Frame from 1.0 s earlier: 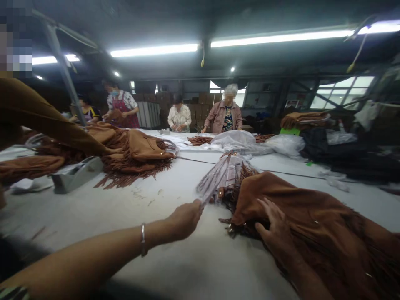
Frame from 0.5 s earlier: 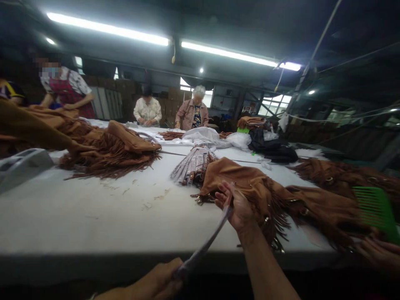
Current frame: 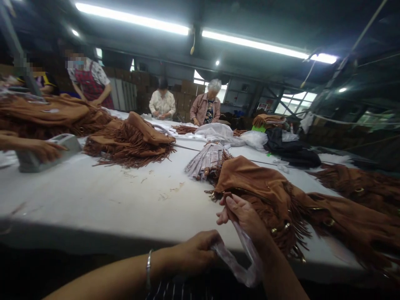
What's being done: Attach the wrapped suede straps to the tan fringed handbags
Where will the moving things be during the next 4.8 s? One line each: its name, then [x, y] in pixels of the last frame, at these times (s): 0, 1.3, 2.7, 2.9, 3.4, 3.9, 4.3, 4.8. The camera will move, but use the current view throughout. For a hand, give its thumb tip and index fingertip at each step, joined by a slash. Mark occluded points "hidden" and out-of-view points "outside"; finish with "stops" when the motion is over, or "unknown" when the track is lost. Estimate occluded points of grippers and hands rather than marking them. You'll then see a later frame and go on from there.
plastic-wrapped suede strap: [249, 277] [269, 281] [252, 222] [252, 223] [251, 225] [250, 229] [244, 253] [236, 231]
tan fringed suede handbag: [256, 190] [252, 189] [178, 205] [179, 207] [176, 215] [172, 229] [170, 227] [168, 217]
left hand: [223, 264]/[217, 259] [239, 171]/[236, 173] [194, 229]/[195, 231] [221, 183]/[220, 184] [219, 188]/[217, 187] [229, 200]/[226, 195] [226, 198]/[225, 194] [219, 202]/[220, 198]
right hand: [228, 197]/[225, 203] [268, 253]/[255, 269] [229, 192]/[230, 197] [227, 191]/[227, 196] [230, 189]/[228, 194] [233, 188]/[232, 195] [231, 194]/[229, 201] [232, 199]/[231, 204]

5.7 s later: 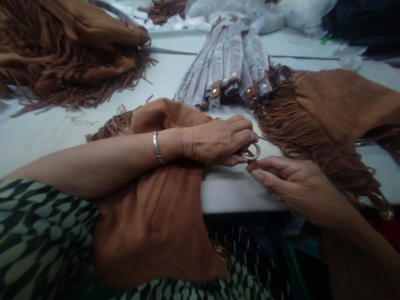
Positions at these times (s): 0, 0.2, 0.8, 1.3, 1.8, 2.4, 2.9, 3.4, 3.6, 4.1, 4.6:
plastic-wrapped suede strap: [294, 225] [294, 222] [286, 224] [280, 219] [297, 218] [321, 195] [296, 208] [295, 204] [298, 201] [290, 205] [298, 199]
left hand: [248, 163]/[255, 147] [249, 163]/[255, 147] [247, 161]/[262, 146] [247, 163]/[263, 143] [257, 147]/[243, 135] [258, 145]/[256, 132] [258, 143]/[252, 131] [255, 145]/[260, 126] [254, 147]/[262, 129] [256, 146]/[260, 136] [252, 147]/[258, 134]
right hand: [252, 171]/[250, 177] [251, 170]/[250, 178] [265, 157]/[261, 165] [251, 146]/[258, 159] [258, 131]/[263, 147] [275, 127]/[268, 133] [278, 134]/[270, 141] [273, 136]/[272, 146] [276, 133]/[269, 142] [267, 130]/[263, 139] [264, 126]/[264, 136]

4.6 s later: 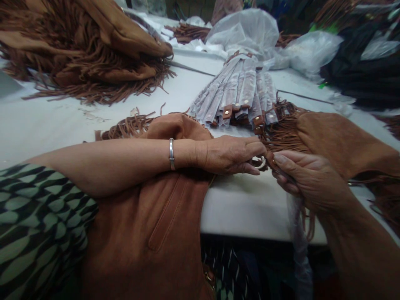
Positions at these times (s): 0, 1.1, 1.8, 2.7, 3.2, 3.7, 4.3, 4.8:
plastic-wrapped suede strap: [298, 233] [299, 225] [298, 226] [295, 223] [296, 219] [293, 216] stops
left hand: [258, 174]/[264, 161] [259, 170]/[260, 157] [260, 166]/[258, 156] [256, 168]/[259, 155] [253, 169]/[257, 159] [255, 166]/[257, 156] [258, 168]/[253, 157] [255, 168]/[253, 159]
right hand: [271, 156]/[269, 164] [275, 152]/[276, 163] [263, 152]/[264, 163] [261, 152]/[258, 161] [265, 153]/[264, 163] [265, 151]/[260, 160] [261, 151]/[262, 162] [260, 151]/[260, 162]

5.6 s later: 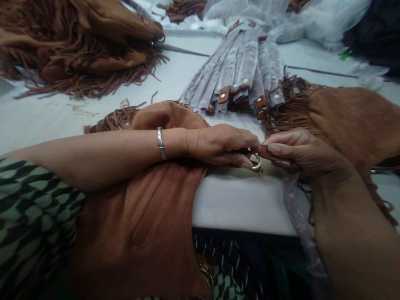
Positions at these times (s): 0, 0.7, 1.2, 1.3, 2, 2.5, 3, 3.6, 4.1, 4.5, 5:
plastic-wrapped suede strap: [299, 217] [303, 219] [303, 207] [301, 207] [287, 206] [289, 208] [289, 210] [287, 210] [289, 209] [287, 206] [291, 212]
left hand: [253, 169]/[259, 158] [246, 177]/[258, 163] [257, 152]/[254, 135] [258, 151]/[255, 136] [261, 151]/[252, 143] [259, 154]/[254, 143] [256, 157]/[257, 147] [255, 161]/[256, 157] [255, 171]/[248, 158] stops
right hand: [267, 147]/[267, 157] [279, 144]/[275, 154] [276, 134]/[270, 150] [277, 133]/[270, 149] [263, 127]/[259, 133] [262, 132]/[260, 137] [264, 133]/[263, 136] [267, 138]/[265, 140] [262, 140]/[263, 151] [262, 143]/[266, 151] [270, 151]/[268, 158]

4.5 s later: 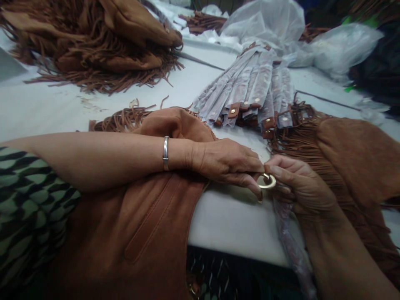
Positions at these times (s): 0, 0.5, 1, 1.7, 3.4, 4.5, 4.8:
plastic-wrapped suede strap: [289, 238] [294, 246] [300, 255] [310, 283] [349, 293] [292, 200] [317, 200]
tan fringed suede handbag: [138, 218] [139, 219] [137, 219] [131, 223] [147, 193] [157, 166] [145, 192]
tan fringed suede handbag: [361, 163] [361, 163] [361, 163] [361, 163] [361, 163] outside [389, 141]
left hand: [259, 191]/[254, 183] [257, 193]/[254, 181] [257, 199]/[250, 181] [250, 206]/[260, 188] [261, 110]/[263, 98] [231, 116]/[231, 109] [236, 122]/[237, 114]
right hand: [269, 166]/[272, 174] [278, 177]/[274, 182] [272, 179]/[273, 194] [271, 208]/[271, 219] [350, 236]/[304, 216] outside [348, 148]/[342, 135]

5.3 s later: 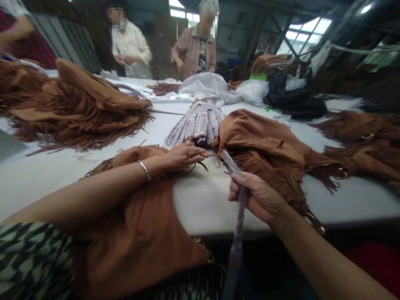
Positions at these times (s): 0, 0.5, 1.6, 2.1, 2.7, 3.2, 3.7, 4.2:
plastic-wrapped suede strap: [241, 212] [228, 179] [222, 186] [240, 175] [243, 181] [239, 180] [241, 188] [229, 171]
tan fringed suede handbag: [141, 217] [130, 229] [130, 229] [130, 229] [160, 210] [179, 193] [186, 202] [181, 198]
left hand: [203, 158]/[206, 155] [225, 231]/[212, 235] [210, 171]/[204, 173] [185, 226]/[188, 217] [211, 189]/[212, 166] [220, 187]/[219, 169] [227, 185]/[231, 178] [234, 188]/[231, 189]
right hand: [234, 173]/[237, 180] [232, 148]/[233, 153] [182, 240]/[188, 237] [202, 168]/[206, 171] [229, 154]/[230, 167] [235, 173]/[231, 168] [233, 176]/[233, 172] [232, 187]/[232, 182]

